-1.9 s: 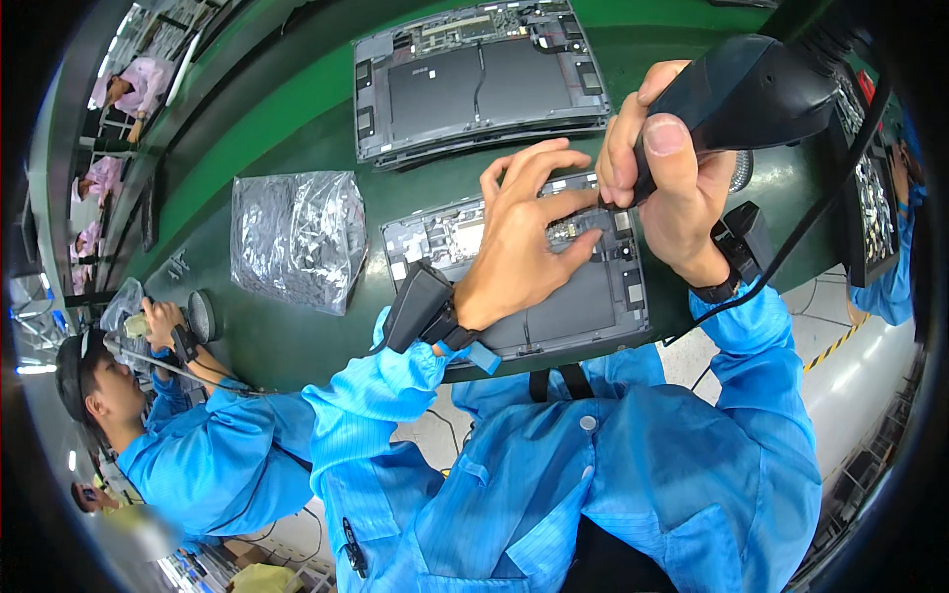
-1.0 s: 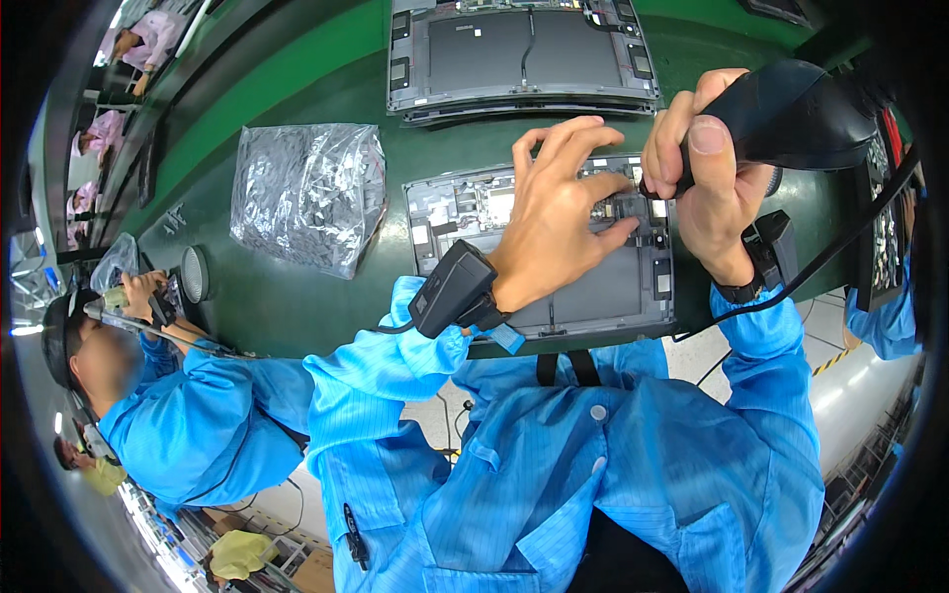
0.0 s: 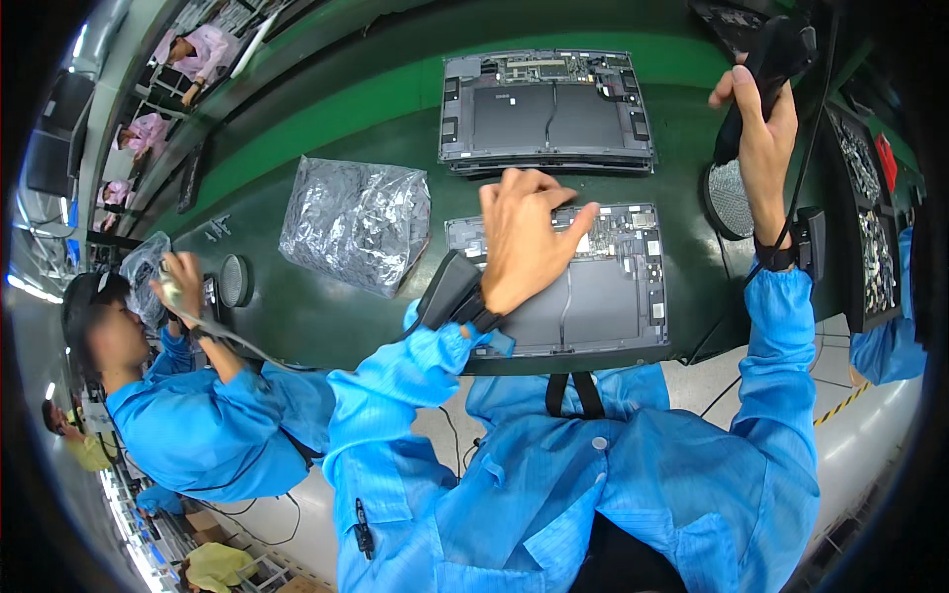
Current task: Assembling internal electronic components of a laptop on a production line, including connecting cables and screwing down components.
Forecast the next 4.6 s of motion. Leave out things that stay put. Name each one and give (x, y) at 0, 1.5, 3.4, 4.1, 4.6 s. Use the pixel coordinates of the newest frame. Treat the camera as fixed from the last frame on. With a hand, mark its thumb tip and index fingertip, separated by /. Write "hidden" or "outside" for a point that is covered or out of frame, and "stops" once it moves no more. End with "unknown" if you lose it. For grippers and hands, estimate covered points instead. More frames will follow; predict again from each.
black electric screwdriver: (768, 71) (743, 103) stops
black tweezers: (722, 255) (722, 255) hidden (672, 242) (617, 187)
left hand: (590, 209)/(572, 198) (566, 249)/(564, 218) (560, 250)/(567, 219) (564, 253)/(571, 220) (571, 255)/(574, 220)
right hand: (738, 73)/(737, 64) (592, 214)/(592, 205) (732, 243)/(736, 240) (685, 263)/(683, 247) (596, 205)/(590, 194)

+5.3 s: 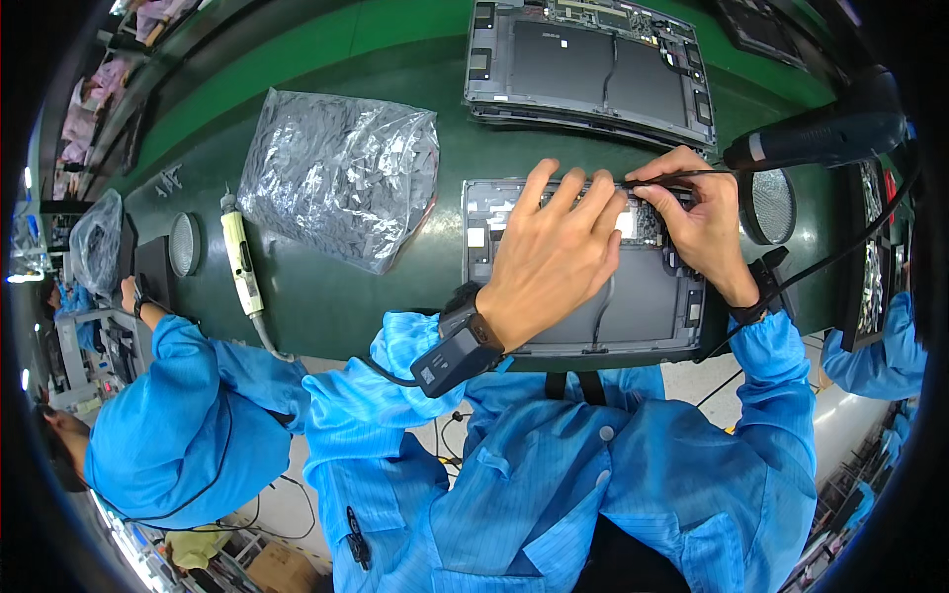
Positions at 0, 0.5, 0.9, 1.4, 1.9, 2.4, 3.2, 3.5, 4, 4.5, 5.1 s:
black tweezers: (670, 178) (668, 186) (673, 172) (669, 176) (706, 184) (660, 204) (633, 208) (632, 208) (631, 206) (685, 169) (661, 182)
right hand: (644, 189)/(638, 177) (643, 189)/(637, 176) (646, 184)/(641, 174) (643, 187)/(637, 175) (678, 205)/(674, 196) (677, 215)/(672, 213) (641, 235)/(655, 244) (639, 238)/(651, 244) (637, 233)/(648, 239) (665, 173)/(652, 161) (648, 182)/(638, 179)

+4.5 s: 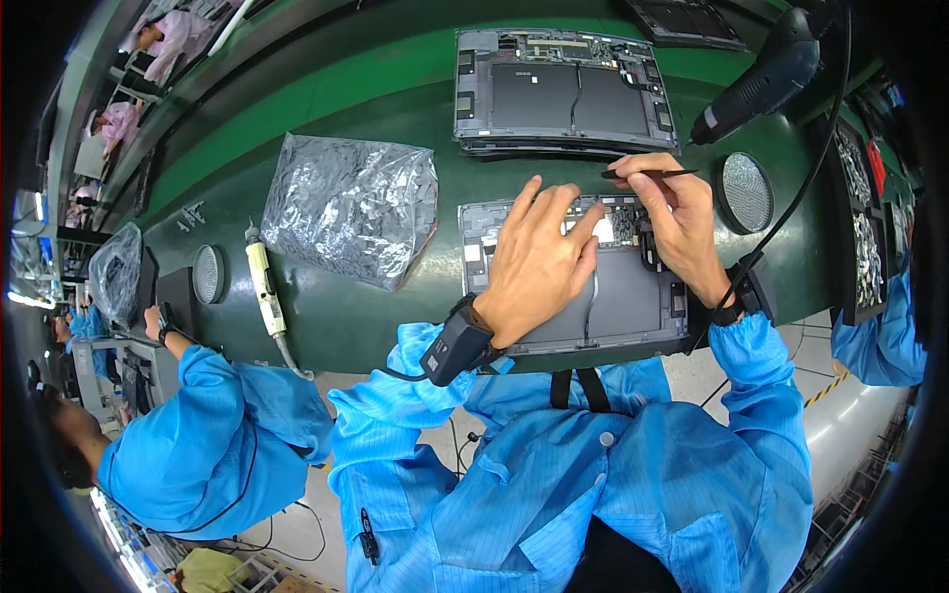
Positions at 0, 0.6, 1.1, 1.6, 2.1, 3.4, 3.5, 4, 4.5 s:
black tweezers: (649, 173) (632, 189) (717, 222) (729, 230) stops
right hand: (633, 180)/(621, 172) (621, 192)/(612, 190) (719, 231)/(722, 224) (611, 213)/(611, 202) (614, 209)/(617, 203) (623, 216)/(615, 204) stops

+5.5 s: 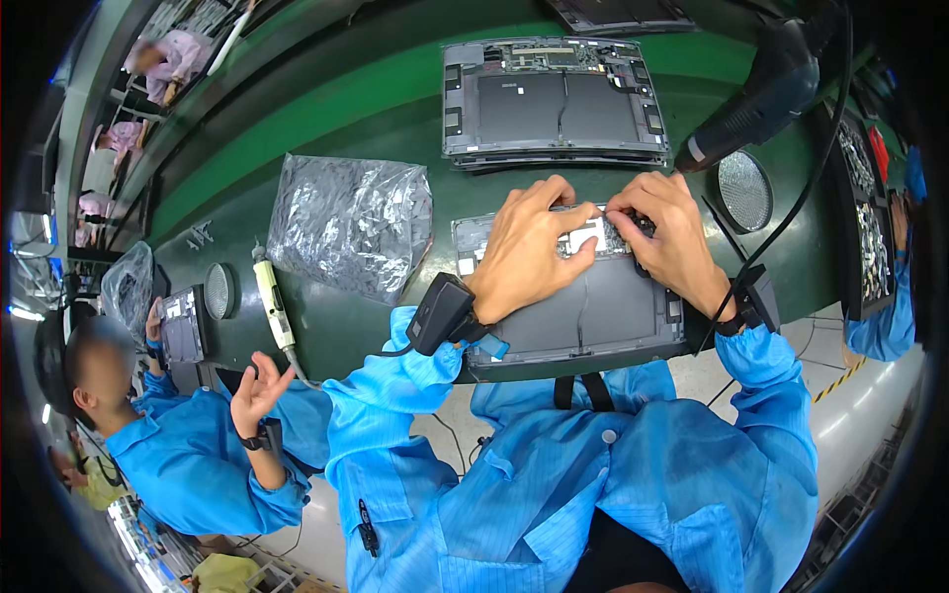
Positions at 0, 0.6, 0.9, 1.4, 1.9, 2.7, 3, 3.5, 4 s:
open laptop chassis: (568, 288) (571, 287) (572, 284) (410, 226) (367, 72) (348, 68) stops
open laptop chassis: (623, 13) (623, 13) (623, 13) (623, 13) (623, 13) outside (475, 258) (576, 275) (575, 284)
left hand: (588, 245)/(595, 215) (563, 248)/(567, 222) (471, 277)/(446, 234) (290, 248)/(303, 234) (304, 82)/(307, 85) outside (343, 225)/(369, 228) (435, 235)/(424, 228) (407, 201)/(405, 197)
right hand: (617, 222)/(619, 212) (636, 219)/(638, 210) (670, 274)/(679, 236) (715, 280)/(704, 265) (715, 39)/(712, 48) (685, 38)/(670, 38) (670, 347)/(688, 242) (660, 344)/(696, 250) (667, 263)/(662, 242)

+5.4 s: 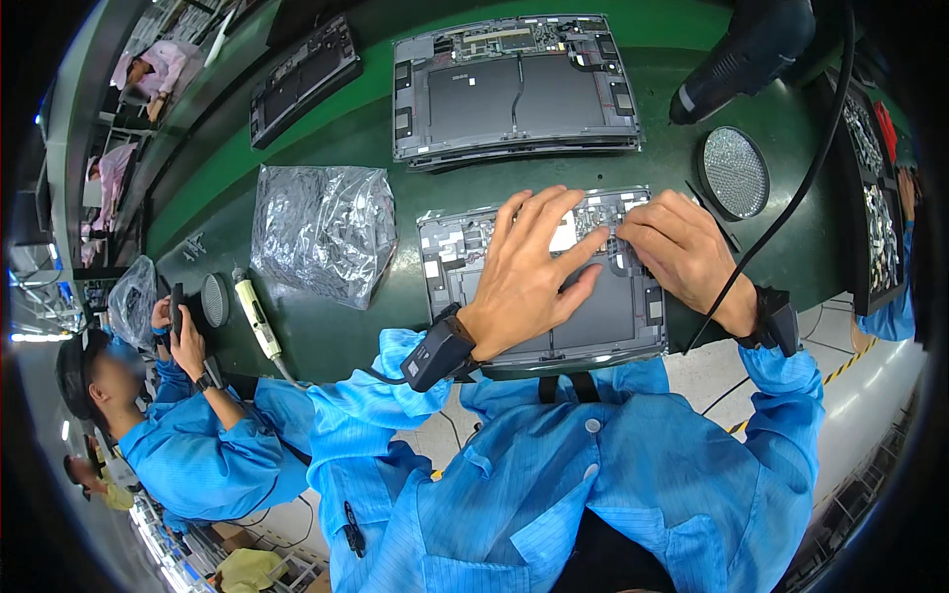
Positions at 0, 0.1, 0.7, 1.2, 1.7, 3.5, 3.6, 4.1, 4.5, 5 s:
black electric screwdriver: (744, 56) (744, 56) (705, 78) (848, 156) (844, 149) (741, 137) (736, 137) (730, 140) (694, 150) (861, 192)
left hand: (587, 271)/(606, 231) (588, 271)/(607, 232) (578, 270)/(603, 236) (566, 272)/(597, 235) (564, 274)/(596, 236) (592, 270)/(612, 231) (591, 270)/(610, 231) (592, 268)/(609, 230) (585, 269)/(601, 233) (564, 271)/(594, 240)
right hand: (638, 250)/(627, 229) (639, 251)/(628, 229) (699, 111)/(674, 32) (831, 121)/(818, 120) (823, 114)/(813, 119) (662, 140)/(639, 133) (655, 143)/(636, 137) (634, 139)/(630, 151) (596, 167)/(614, 155) (846, 160)/(831, 156)

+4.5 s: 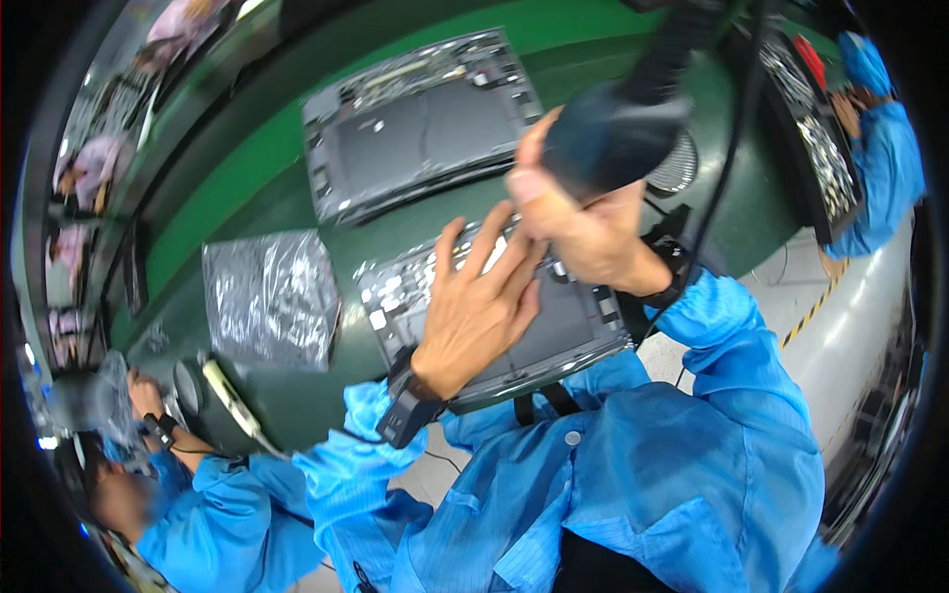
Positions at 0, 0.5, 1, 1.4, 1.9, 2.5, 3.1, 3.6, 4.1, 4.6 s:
black electric screwdriver: (608, 141) (801, 125) (788, 126) (782, 132) (709, 125) (664, 127) (652, 143) (645, 130) (751, 125) (759, 56)
left hand: (529, 285)/(537, 245) (509, 291)/(531, 255) (505, 296)/(526, 257) (506, 296)/(527, 258) (546, 253)/(544, 245) (553, 243)/(550, 234) (553, 244)/(550, 233) (553, 245)/(552, 232) (552, 241)/(554, 224) (647, 150)/(648, 138)
right hand: (506, 186)/(522, 169) (772, 103)/(756, 104) (748, 105)/(735, 110) (741, 110)/(729, 111) (645, 123)/(615, 126) (586, 138)/(577, 139) (558, 157)/(564, 162) (550, 157)/(538, 138) (697, 115)/(669, 107) (720, 41)/(711, 50)

